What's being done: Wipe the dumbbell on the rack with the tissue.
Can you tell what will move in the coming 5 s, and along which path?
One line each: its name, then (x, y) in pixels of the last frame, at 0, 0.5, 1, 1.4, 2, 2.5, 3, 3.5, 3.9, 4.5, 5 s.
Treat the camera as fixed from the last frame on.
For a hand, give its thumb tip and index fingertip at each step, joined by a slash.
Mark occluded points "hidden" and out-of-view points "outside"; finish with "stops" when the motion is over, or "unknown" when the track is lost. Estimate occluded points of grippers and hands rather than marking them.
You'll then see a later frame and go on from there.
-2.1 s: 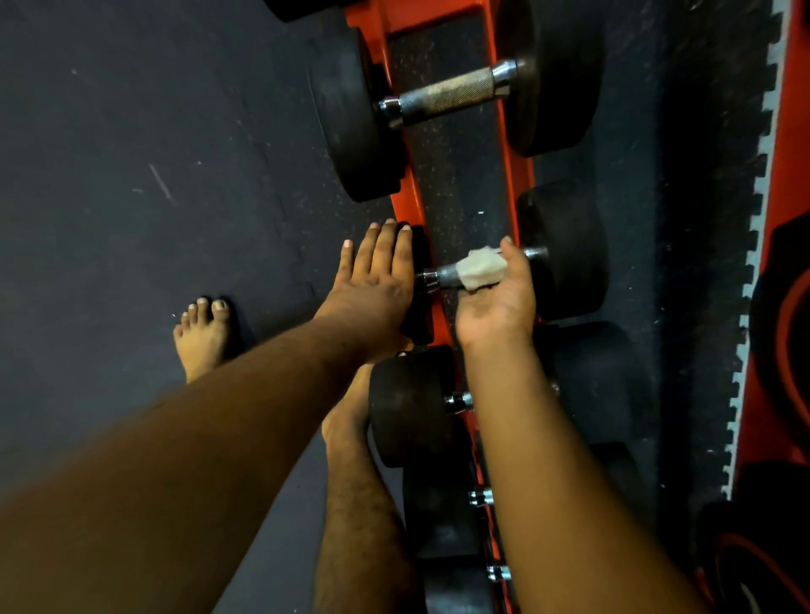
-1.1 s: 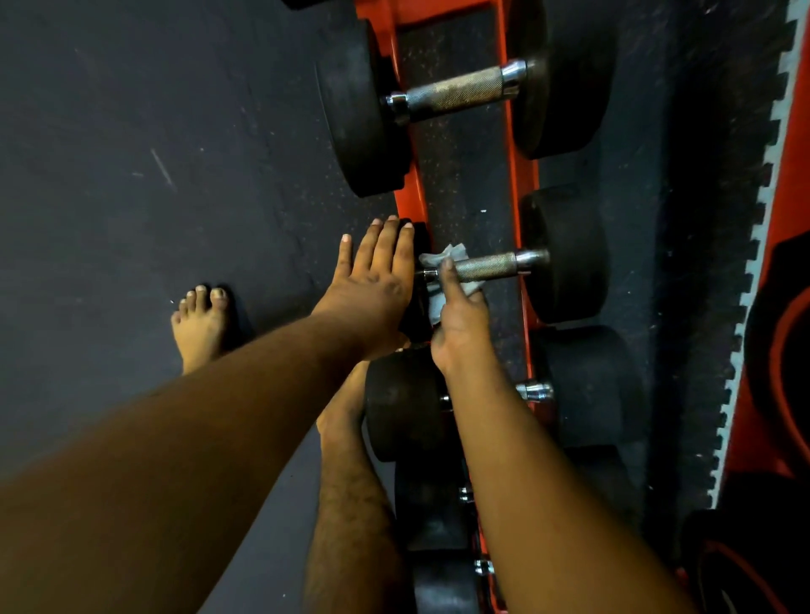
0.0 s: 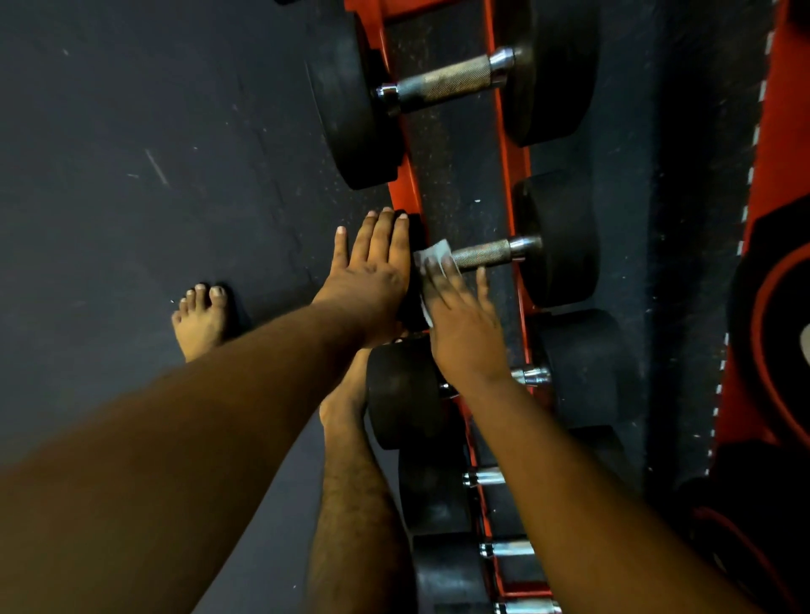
white tissue: (433, 266) (471, 253) (485, 251) (454, 273) (449, 255) (458, 372) (452, 376) (446, 379) (458, 378) (495, 376) (482, 418)
left hand: (405, 330)/(396, 213) (408, 330)/(396, 212) (404, 329)/(396, 212) (413, 325)/(398, 210) (408, 334)/(395, 213) (405, 420)/(393, 335) (440, 448)/(415, 349) stops
right hand: (437, 314)/(421, 262) (466, 248)/(471, 231) (494, 225)/(476, 226) (460, 294)/(463, 265) (446, 292)/(431, 244) (473, 396)/(457, 357) (456, 397)/(454, 367) (458, 380)/(454, 367) (467, 382)/(466, 370) (494, 395)/(489, 366) (497, 427)/(492, 410)

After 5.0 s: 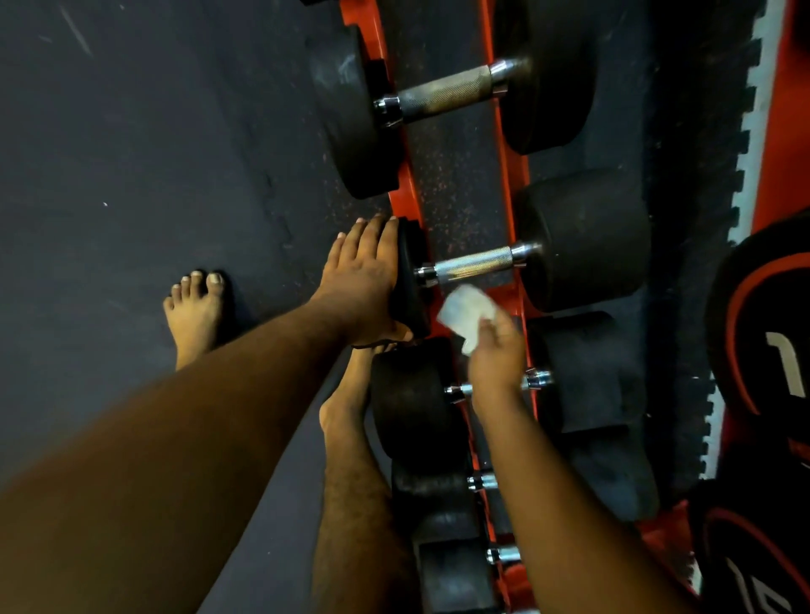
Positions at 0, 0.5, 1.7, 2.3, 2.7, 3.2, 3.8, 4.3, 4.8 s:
white tissue: (466, 313) (492, 260) (483, 256) (480, 233) (496, 245) (478, 254) (488, 254) (451, 313) (482, 251)
right hand: (483, 321)/(476, 302) (504, 230)/(499, 233) (503, 234)/(485, 238) (492, 265)/(499, 222) (490, 287)/(490, 233) (452, 289)/(443, 259) (486, 274)/(483, 249) (466, 330)/(457, 301) (485, 233)/(489, 231)

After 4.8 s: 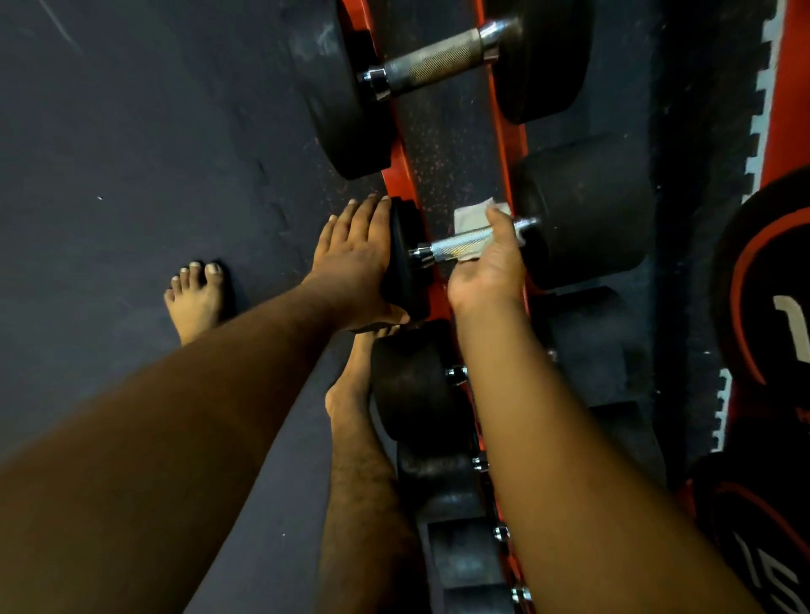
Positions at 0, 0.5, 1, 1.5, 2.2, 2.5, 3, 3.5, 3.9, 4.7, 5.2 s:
white tissue: (478, 228) (452, 242) (478, 226) (455, 370) (503, 530) (515, 546) (476, 474) (485, 356) (472, 367) (492, 362) (480, 361)
left hand: (411, 319)/(379, 193) (414, 320)/(380, 192) (407, 321)/(380, 194) (426, 388)/(427, 371) (482, 542)/(497, 500) (500, 517)/(508, 501) (474, 472)/(461, 457) (443, 431)/(428, 347) (444, 432)/(414, 337) stops
right hand: (481, 209)/(485, 207) (453, 231)/(455, 227) (480, 266)/(470, 212) (475, 380)/(465, 355) (504, 520)/(507, 508) (517, 533)/(530, 548) (488, 468)/(498, 429) (496, 369)/(481, 349) (468, 399)/(465, 365) (472, 393)/(475, 359) (463, 379)/(494, 348)

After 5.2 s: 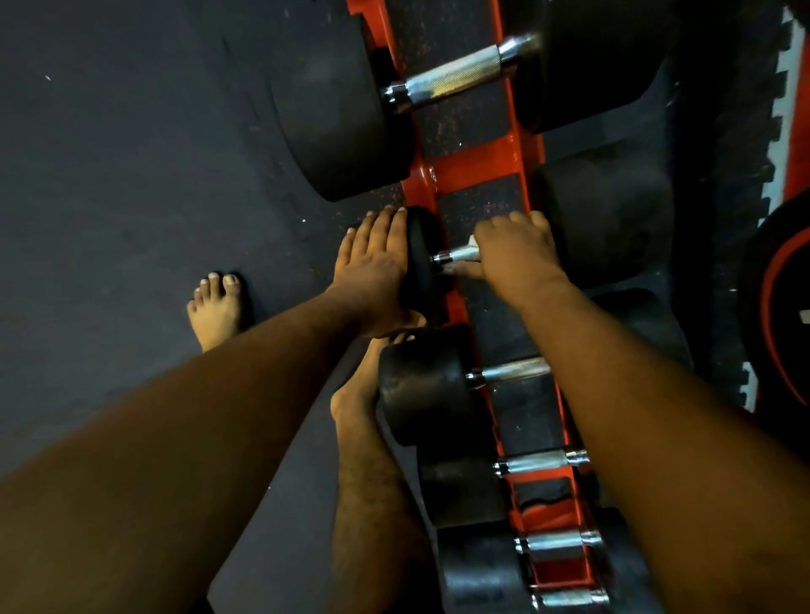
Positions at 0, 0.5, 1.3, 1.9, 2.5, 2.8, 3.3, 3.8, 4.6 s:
white tissue: (471, 249) (473, 266) (501, 244) (486, 246) (466, 264) (470, 268) (459, 255) (455, 268) (450, 290)
right hand: (450, 267)/(487, 237) (484, 289)/(471, 257) (521, 209)/(518, 218) (498, 209)/(494, 217) (468, 235)/(462, 241) (472, 284)/(462, 268) (454, 260)/(461, 244) (448, 241)/(470, 242) (467, 305)/(449, 274)

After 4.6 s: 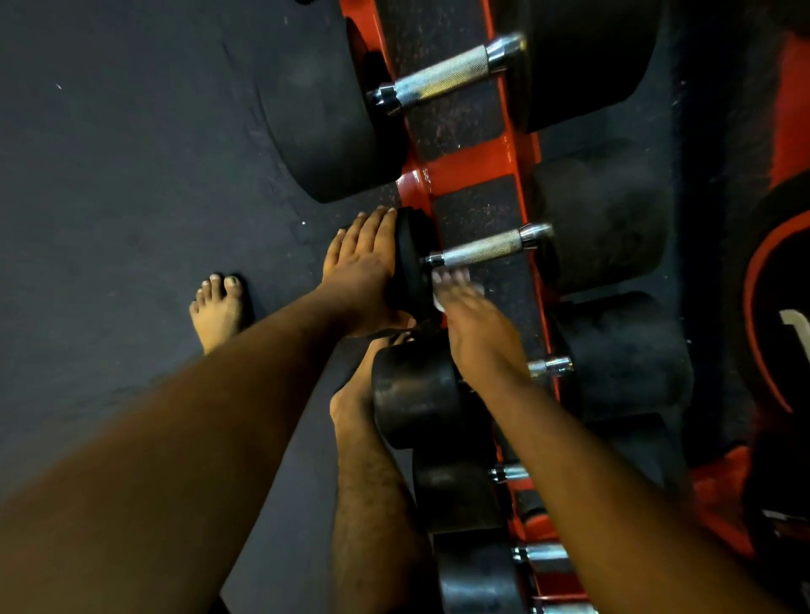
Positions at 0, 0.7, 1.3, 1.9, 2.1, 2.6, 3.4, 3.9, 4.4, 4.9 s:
white tissue: (442, 292) (481, 245) (460, 235) (453, 321) (487, 359) (487, 370) (494, 370) (496, 371) stops
left hand: (416, 325)/(385, 204) (414, 322)/(387, 204) (414, 321)/(385, 203) (410, 322)/(394, 229) (431, 414)/(433, 328) (468, 436)/(426, 338) stops
right hand: (459, 307)/(441, 276) (489, 219)/(483, 222) (463, 253)/(464, 224) (477, 343)/(451, 302) (503, 390)/(483, 349) (482, 402)/(476, 368) (507, 397)/(476, 367) (469, 382)/(469, 360) (472, 379)/(484, 368) (504, 395)/(508, 357)

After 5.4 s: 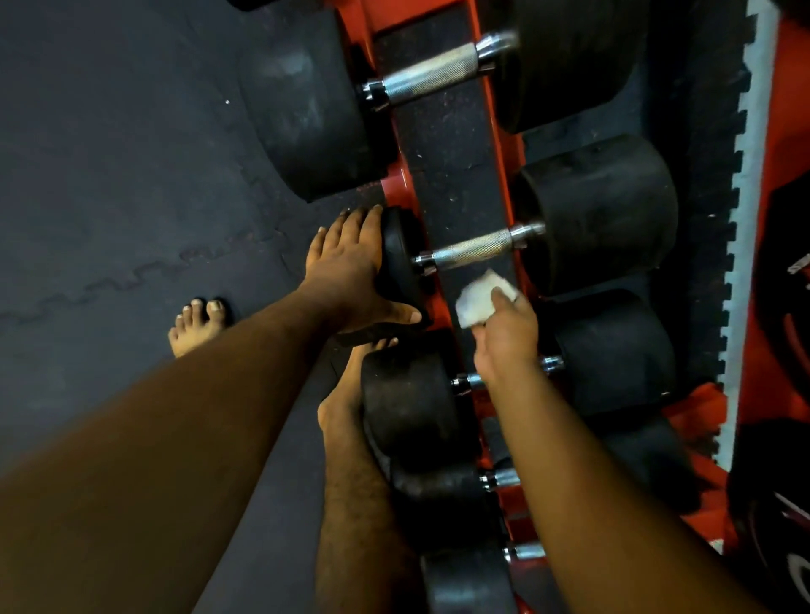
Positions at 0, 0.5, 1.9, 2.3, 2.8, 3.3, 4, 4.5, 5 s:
white tissue: (482, 299) (479, 242) (462, 257) (484, 246) (441, 287) (462, 250) (460, 231) (461, 249) (454, 321)
left hand: (416, 313)/(373, 200) (416, 313)/(372, 198) (417, 316)/(373, 198) (418, 317)/(374, 201) (418, 316)/(373, 200) (417, 316)/(373, 201) (417, 314)/(373, 200) (418, 316)/(374, 200) (434, 317)/(400, 277)
right hand: (488, 291)/(484, 279) (495, 203)/(492, 212) (474, 225)/(464, 234) (499, 216)/(491, 225) (433, 293)/(424, 281) (441, 286)/(452, 231) (456, 279)/(428, 241) (477, 272)/(477, 220) (485, 305)/(477, 285)

